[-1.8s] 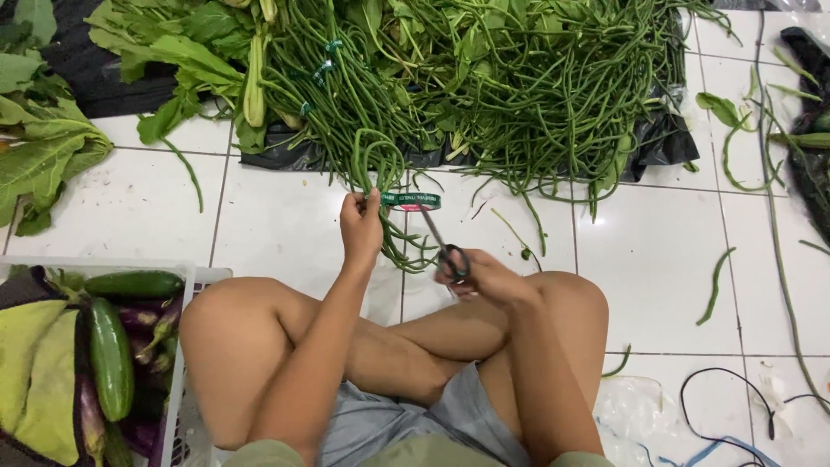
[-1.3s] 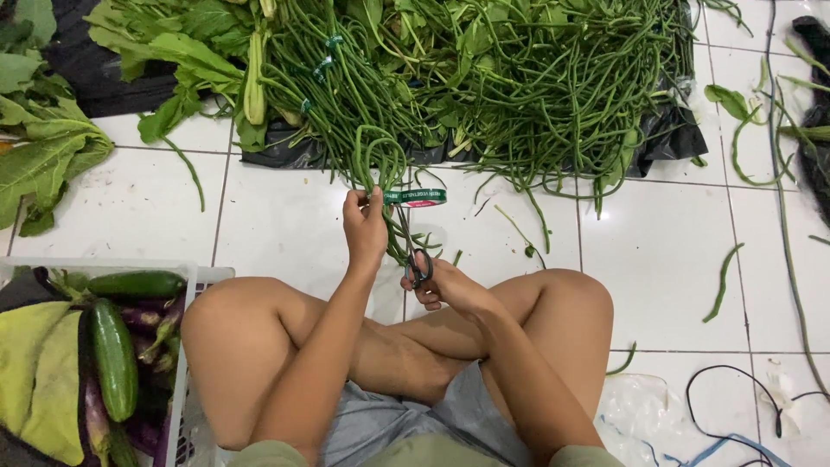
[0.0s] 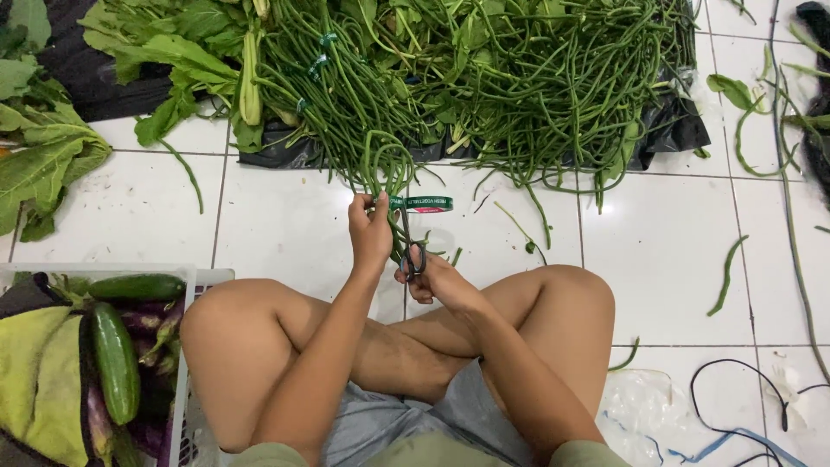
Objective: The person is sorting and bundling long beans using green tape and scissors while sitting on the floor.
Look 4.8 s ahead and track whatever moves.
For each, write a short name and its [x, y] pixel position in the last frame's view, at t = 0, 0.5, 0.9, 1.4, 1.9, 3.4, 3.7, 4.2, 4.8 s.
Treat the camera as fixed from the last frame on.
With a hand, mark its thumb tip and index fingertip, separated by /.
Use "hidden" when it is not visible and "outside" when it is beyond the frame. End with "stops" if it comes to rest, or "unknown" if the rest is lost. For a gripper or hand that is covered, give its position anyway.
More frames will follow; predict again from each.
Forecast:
black-handled scissors: [410, 244] [409, 250] [407, 253] [428, 246] [440, 268] stops
roll of green tape: [427, 204] [430, 216] [430, 209] [475, 197] stops
looped bundle of long beans: [385, 201] [393, 209] [395, 212] [358, 193] [370, 196] [360, 87] [376, 83] stops
left hand: [379, 195]/[381, 204] [386, 203]/[388, 213] [391, 204]/[392, 213] [365, 183]/[360, 192] [387, 193]/[383, 196] [344, 152]/[336, 154] [365, 161]/[357, 160] [454, 194]/[453, 189] [460, 201]/[451, 190]
right hand: [415, 242]/[406, 272] [409, 243]/[403, 274] [408, 244]/[400, 274] [437, 260]/[447, 266] [417, 220]/[404, 222] [326, 143]/[332, 110] [361, 154]/[362, 139] [539, 154]/[547, 142] [498, 161]/[485, 161]

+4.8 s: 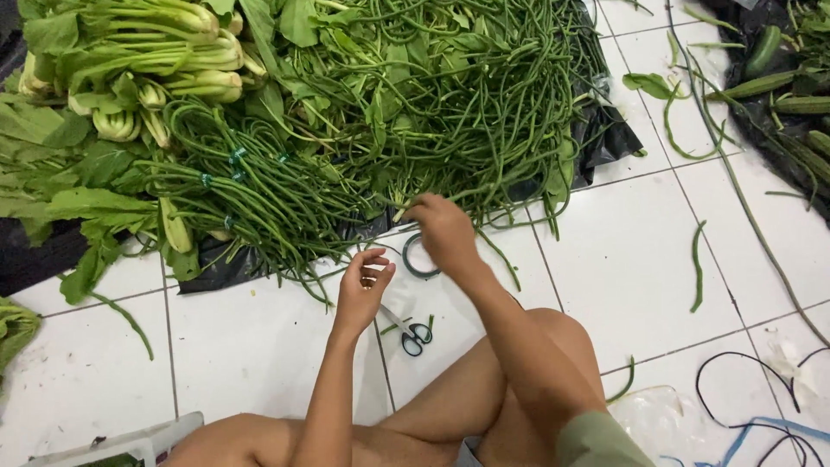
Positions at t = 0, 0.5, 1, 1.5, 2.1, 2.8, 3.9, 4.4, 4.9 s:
looped bundle of long beans: [438, 197] [376, 272] [302, 263] [249, 293] [333, 257] [347, 263] [317, 254] [305, 249] [302, 248]
left hand: [394, 264]/[384, 253] [387, 264]/[408, 255] [265, 270]/[309, 264] [189, 290]/[239, 295] [307, 243]/[339, 250] [344, 262]/[350, 276] [302, 243]/[327, 247] [297, 245]/[313, 252] [296, 246]/[313, 258]
right hand: [420, 216]/[407, 219] [338, 314]/[327, 322] [477, 210]/[493, 200] [415, 207]/[415, 210] [373, 247]/[359, 262] [432, 194]/[428, 185] [342, 301]/[338, 294] [364, 310]/[349, 311] [430, 204]/[428, 203]

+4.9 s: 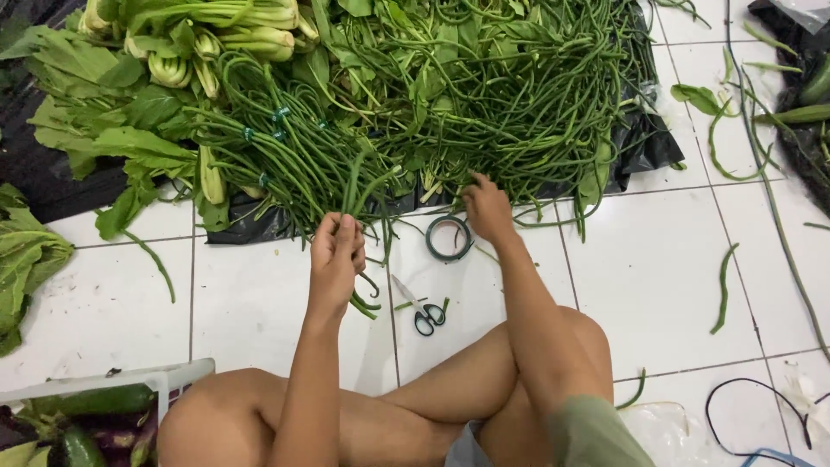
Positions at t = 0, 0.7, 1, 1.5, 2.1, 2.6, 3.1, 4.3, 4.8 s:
roll of green tape: [449, 237] [449, 237] [449, 237] [449, 237] [449, 237] [449, 237] [449, 237] [449, 237] [439, 222]
looped bundle of long beans: [350, 218] [348, 215] [330, 213] [399, 244] [389, 268] [367, 230] [393, 239] [390, 256] [341, 259]
left hand: [345, 215]/[359, 229] [343, 212]/[357, 226] [324, 209]/[345, 220] [386, 232]/[414, 249] [378, 276]/[382, 311] [325, 242]/[342, 272] [413, 275]/[390, 254] [376, 285]/[384, 277] [347, 270]/[353, 262]
right hand: [467, 197]/[464, 196] [425, 198]/[422, 197] [465, 204]/[448, 194] [442, 234]/[424, 224] [415, 262]/[428, 225] [431, 255]/[433, 273] [439, 231]/[429, 256] [400, 253]/[392, 251] [431, 252]/[438, 235]

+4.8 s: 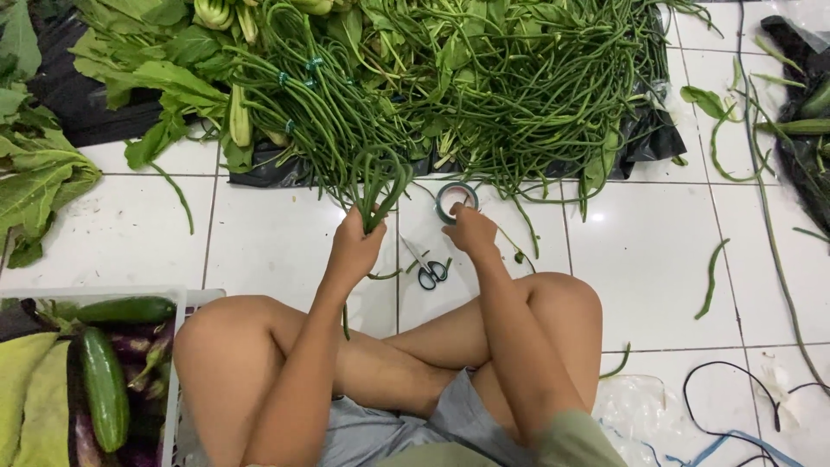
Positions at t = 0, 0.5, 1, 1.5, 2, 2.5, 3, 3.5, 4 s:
roll of green tape: [456, 202] [449, 189] [408, 216] [396, 216] [403, 209] [419, 215] [415, 230] stops
looped bundle of long beans: [370, 214] [362, 220] [358, 221] [360, 217] [362, 216] [357, 220] [360, 215] [376, 218] [387, 226]
left hand: [375, 224]/[380, 219] [378, 218]/[372, 235] [375, 203]/[384, 220] [381, 207]/[383, 227] [380, 213]/[391, 219] [379, 212]/[395, 221] [382, 211]/[391, 217] [388, 218]/[397, 234] [395, 223]/[397, 240]
right hand: [446, 231]/[454, 216] [449, 212]/[451, 205] [420, 243]/[413, 241] [406, 246]/[404, 237] [417, 234]/[411, 228] [449, 225]/[440, 216] stops

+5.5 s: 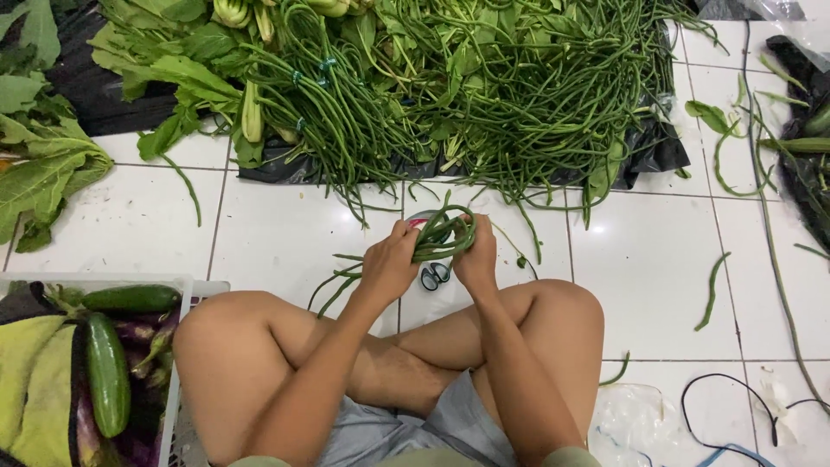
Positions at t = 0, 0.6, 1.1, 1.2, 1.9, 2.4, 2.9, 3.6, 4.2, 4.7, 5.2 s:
roll of green tape: [431, 226] [435, 218] [436, 225] [436, 227] [435, 231] [437, 235] [427, 262] [417, 257] [418, 263] [417, 254] [427, 265]
looped bundle of long beans: [425, 246] [435, 240] [432, 242] [430, 241] [409, 229] [404, 227] [404, 235] [405, 244] [411, 240] [418, 238] [420, 237]
left hand: [408, 259]/[414, 248] [420, 262]/[425, 235] [422, 260]/[424, 237] [420, 257]/[423, 239] [424, 233]/[411, 243] [420, 248]/[402, 243] [390, 252]/[388, 234] [386, 261]/[394, 247] [392, 253]/[405, 239] [402, 254]/[414, 234] [419, 249]/[420, 242]
right hand: [459, 222]/[457, 224] [463, 216]/[464, 220] [461, 219]/[461, 220] [456, 223]/[462, 221] [452, 222]/[450, 224] [445, 229]/[445, 230] [433, 255]/[432, 257] [413, 247]/[414, 246] [420, 241]/[419, 242] [421, 232]/[419, 235] [425, 232]/[422, 235]

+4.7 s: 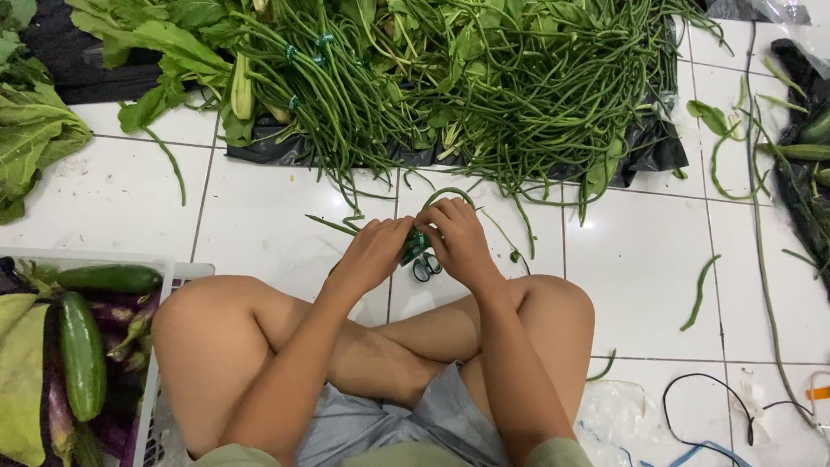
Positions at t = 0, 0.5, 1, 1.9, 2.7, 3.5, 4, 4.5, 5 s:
roll of green tape: [414, 246] [424, 258] [424, 259] [416, 258] [442, 222] [453, 211] [444, 215] [435, 214] [416, 222]
looped bundle of long beans: [415, 230] [418, 229] [421, 229] [423, 231] [451, 278] [439, 258] [440, 256] [415, 236] [389, 201]
left hand: [397, 246]/[411, 225] [417, 242]/[417, 234] [420, 228]/[415, 227] [415, 224]/[417, 226] [443, 276]/[455, 265] [441, 265]/[425, 255] [439, 264]/[430, 248] [422, 242]/[414, 257] [386, 198]/[388, 217]
right hand: [419, 224]/[418, 227] [423, 224]/[421, 227] [442, 208]/[451, 194] [420, 239]/[416, 232] [447, 201]/[435, 199] [469, 184]/[454, 188] [438, 210]/[447, 213] [431, 212]/[431, 214] [429, 234]/[422, 236]

